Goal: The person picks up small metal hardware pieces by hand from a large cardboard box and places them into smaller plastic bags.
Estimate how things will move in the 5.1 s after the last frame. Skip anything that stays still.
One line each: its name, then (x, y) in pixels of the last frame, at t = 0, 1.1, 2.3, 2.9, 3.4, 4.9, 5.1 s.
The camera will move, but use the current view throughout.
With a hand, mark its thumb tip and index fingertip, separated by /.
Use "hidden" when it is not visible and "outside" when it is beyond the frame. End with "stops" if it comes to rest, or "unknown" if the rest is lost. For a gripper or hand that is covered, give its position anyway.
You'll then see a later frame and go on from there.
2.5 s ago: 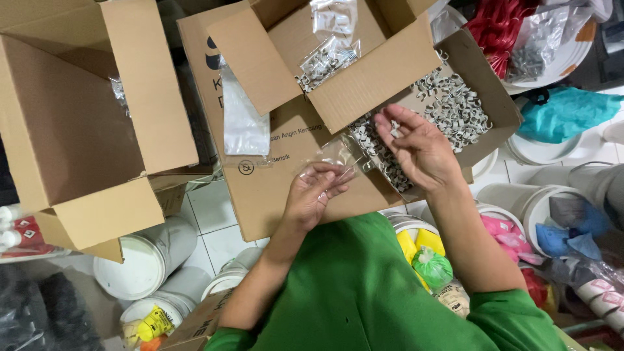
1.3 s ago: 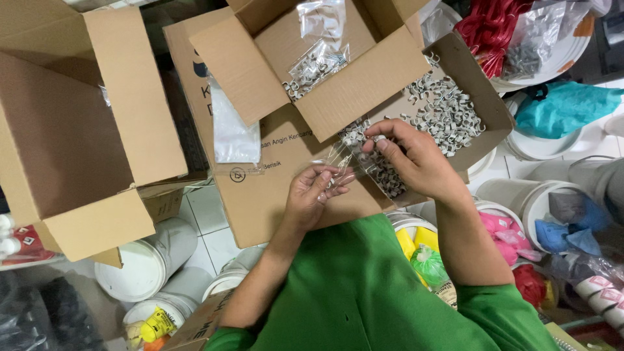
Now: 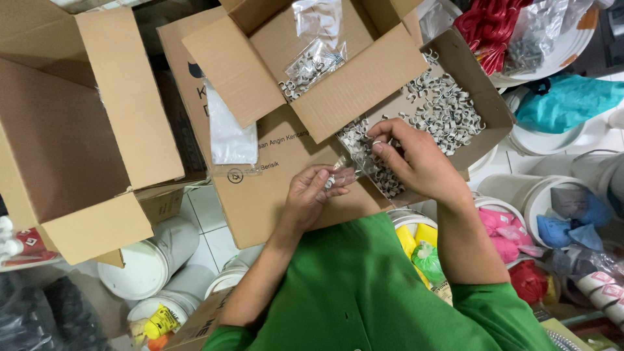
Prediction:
left hand: (323, 172)/(337, 169) (322, 172)/(344, 173) (328, 174)/(349, 174) (327, 173)/(348, 173) (326, 173)/(348, 172) (321, 169)/(342, 165) (321, 168)/(344, 162)
right hand: (376, 148)/(374, 132) (376, 152)/(378, 142) (372, 154)/(373, 145) (383, 150)/(372, 141) (381, 149)/(381, 137) (387, 145)/(384, 134) (388, 143)/(392, 135)

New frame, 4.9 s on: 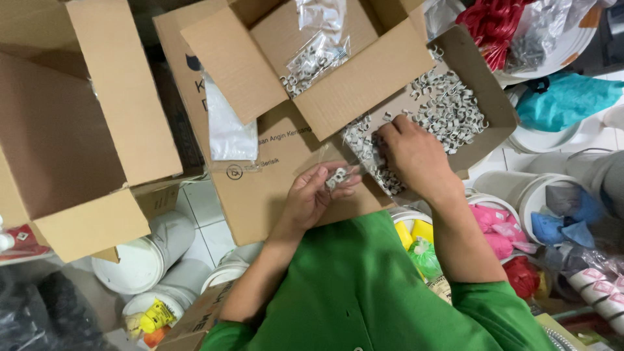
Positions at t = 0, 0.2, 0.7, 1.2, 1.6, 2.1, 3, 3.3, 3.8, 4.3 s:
right hand: (388, 145)/(385, 134) (389, 143)/(393, 135) (405, 140)/(402, 127) (400, 138)/(397, 126) (384, 155)/(379, 145) (407, 127)/(403, 114) (388, 136)/(391, 123) (385, 137)/(389, 126) (396, 127)/(399, 121) (395, 143)/(396, 139)

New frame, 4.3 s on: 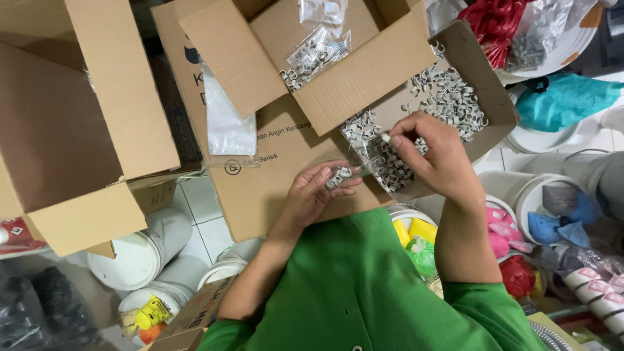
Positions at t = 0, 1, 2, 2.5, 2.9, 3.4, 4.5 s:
small clear plastic bag: (347, 169) (338, 172) (340, 169) (347, 166) (347, 171) (346, 171) (249, 212)
left hand: (326, 170)/(345, 163) (319, 170)/(339, 165) (322, 171)/(341, 164) (322, 168)/(343, 161) (326, 169)/(345, 163) (325, 169)/(344, 161) (226, 212)/(246, 201)
right hand: (395, 140)/(396, 135) (372, 134)/(372, 118) (382, 131)/(385, 122) (385, 146)/(388, 140) (373, 164)/(366, 150) (371, 169)/(360, 153) (259, 221)/(258, 199)

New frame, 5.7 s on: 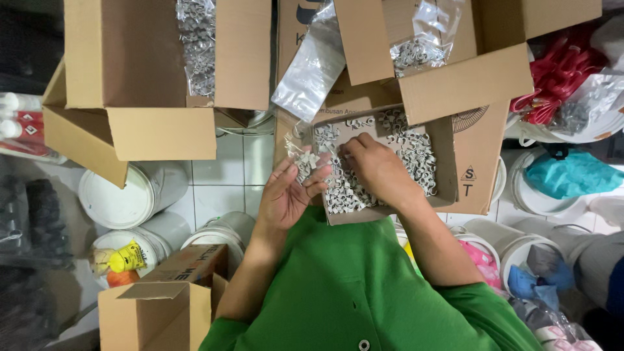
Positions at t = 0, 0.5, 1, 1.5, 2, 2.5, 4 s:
small clear plastic bag: (306, 159) (321, 159) (330, 161) (335, 165) (314, 164) (303, 166) (312, 163)
left hand: (292, 165)/(307, 148) (297, 171)/(312, 153) (308, 172)/(323, 158) (312, 172)/(329, 160) (294, 168)/(312, 159) (285, 168)/(306, 157) (293, 166)/(311, 154)
right hand: (349, 161)/(346, 149) (364, 149)/(357, 141) (373, 146)/(371, 137) (371, 153)/(363, 145) (382, 138)/(372, 126) (338, 174)/(332, 157) (360, 161)/(353, 150)

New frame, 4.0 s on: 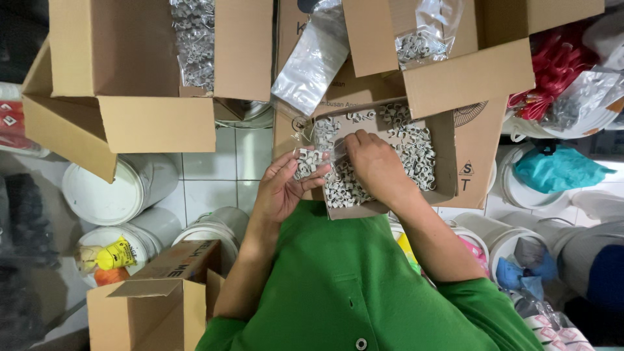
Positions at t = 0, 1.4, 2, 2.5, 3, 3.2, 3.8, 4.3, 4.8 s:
small clear plastic bag: (311, 158) (305, 156) (327, 155) (326, 157) (339, 145) (336, 142) (335, 139) (335, 130) (353, 131)
left hand: (292, 161)/(310, 149) (288, 160)/(307, 148) (302, 161)/(321, 148) (304, 175)/(306, 129) (321, 146)/(323, 142) (321, 145)/(331, 145) (318, 146)/(322, 147) (318, 145)/(324, 131) (338, 137)/(343, 123)
right hand: (359, 157)/(353, 146) (354, 158)/(360, 148) (367, 144)/(369, 123) (346, 175)/(347, 165) (349, 158)/(363, 122) (356, 148)/(371, 135) (354, 143)/(352, 137) (354, 150)/(351, 128) (375, 137)/(383, 126)

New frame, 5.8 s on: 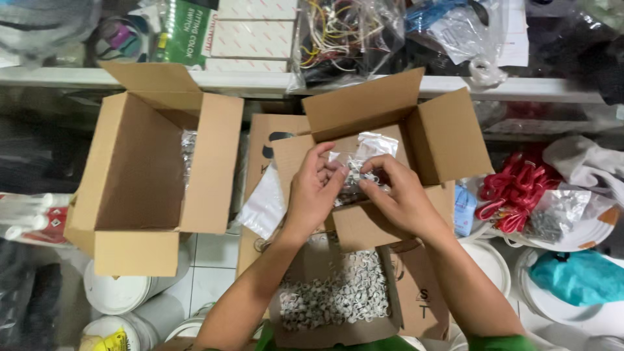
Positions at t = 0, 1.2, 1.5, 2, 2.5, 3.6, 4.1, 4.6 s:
small clear plastic bag: (352, 175) (344, 145) (339, 139) (336, 135) stops
left hand: (345, 170)/(335, 145) (326, 161)/(328, 132) (328, 163)/(331, 132) (321, 199)/(321, 170) (291, 256)/(292, 235) (274, 212)/(263, 194) (294, 188)/(268, 145) (289, 191)/(260, 150)
right hand: (363, 184)/(367, 170) (351, 146)/(345, 132) (365, 142)/(348, 113) (369, 202)/(363, 181) (333, 262)/(329, 238) (299, 268)/(293, 245) (295, 264)/(288, 247) (291, 263)/(287, 247)

